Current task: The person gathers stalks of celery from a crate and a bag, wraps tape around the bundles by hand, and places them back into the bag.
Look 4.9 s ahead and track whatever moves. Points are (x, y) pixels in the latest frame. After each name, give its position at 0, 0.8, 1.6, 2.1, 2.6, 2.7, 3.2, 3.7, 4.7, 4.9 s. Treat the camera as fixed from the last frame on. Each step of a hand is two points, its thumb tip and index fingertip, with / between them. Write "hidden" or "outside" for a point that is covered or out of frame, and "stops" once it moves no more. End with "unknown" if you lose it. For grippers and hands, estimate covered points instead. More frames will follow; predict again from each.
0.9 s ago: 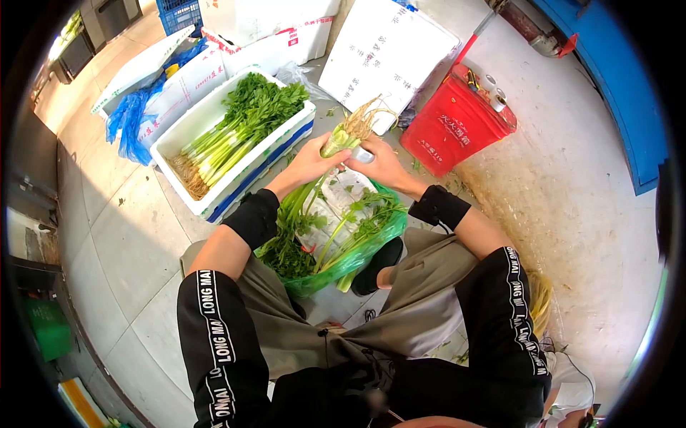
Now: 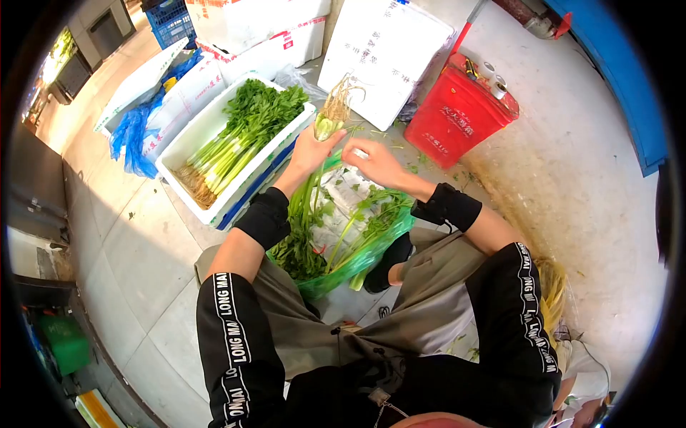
celery bunch with roots: (314, 166) (292, 172) (320, 150) (336, 158) (328, 137) (333, 136) (341, 146) (335, 147) (347, 181) (345, 189)
white tape roll: (359, 153) (355, 178) (346, 149) (371, 149) (367, 147) (363, 148) (362, 149) (361, 160) (352, 151) (352, 156)
left hand: (346, 129)/(339, 128) (320, 124)/(314, 115) (318, 142)/(310, 110) (349, 171)/(342, 164) (347, 135)/(339, 128) (346, 130)/(345, 129) (347, 137)/(349, 140) (349, 152)/(337, 138) (353, 192)/(342, 178) (350, 198)/(344, 185)
right hand: (346, 153)/(345, 154) (344, 181)/(333, 173) (334, 152)/(322, 123) (363, 133)/(352, 106) (356, 143)/(364, 123) (351, 146)/(359, 127) (349, 148)/(358, 127) (351, 164)/(361, 159) (344, 156)/(340, 155) (354, 160)/(340, 159)

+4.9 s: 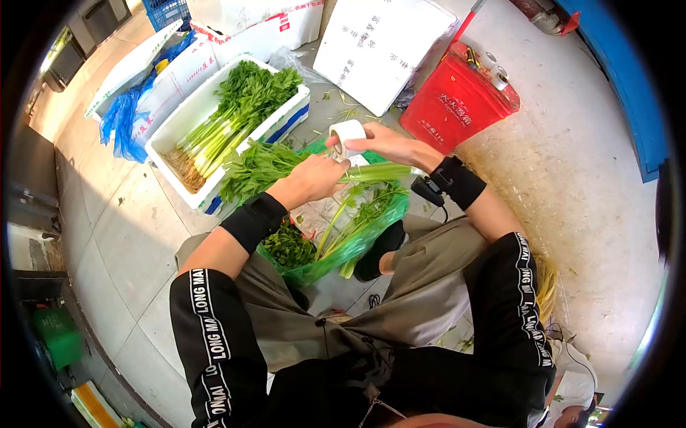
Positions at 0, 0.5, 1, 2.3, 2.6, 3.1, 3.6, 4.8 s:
celery bunch with roots: (338, 173) (313, 149) (288, 132) (318, 186) (309, 161) (289, 136) (310, 164) (291, 125)
white tape roll: (346, 138) (328, 123) (322, 151) (346, 132) (335, 138) (336, 155) (329, 151) (315, 138)
left hand: (343, 183)/(336, 169) (315, 171)/(316, 153) (296, 141)/(288, 127) (318, 197)/(321, 179) (312, 180)/(307, 159) (297, 141)/(296, 122) (317, 174)/(311, 164) (299, 138)/(296, 119)
right hand: (348, 142)/(333, 141) (339, 155)/(323, 138) (312, 165)/(312, 153) (360, 158)/(338, 143) (345, 171)/(330, 153) (331, 140)/(323, 142) (324, 119)/(306, 134) (319, 159)/(308, 140)

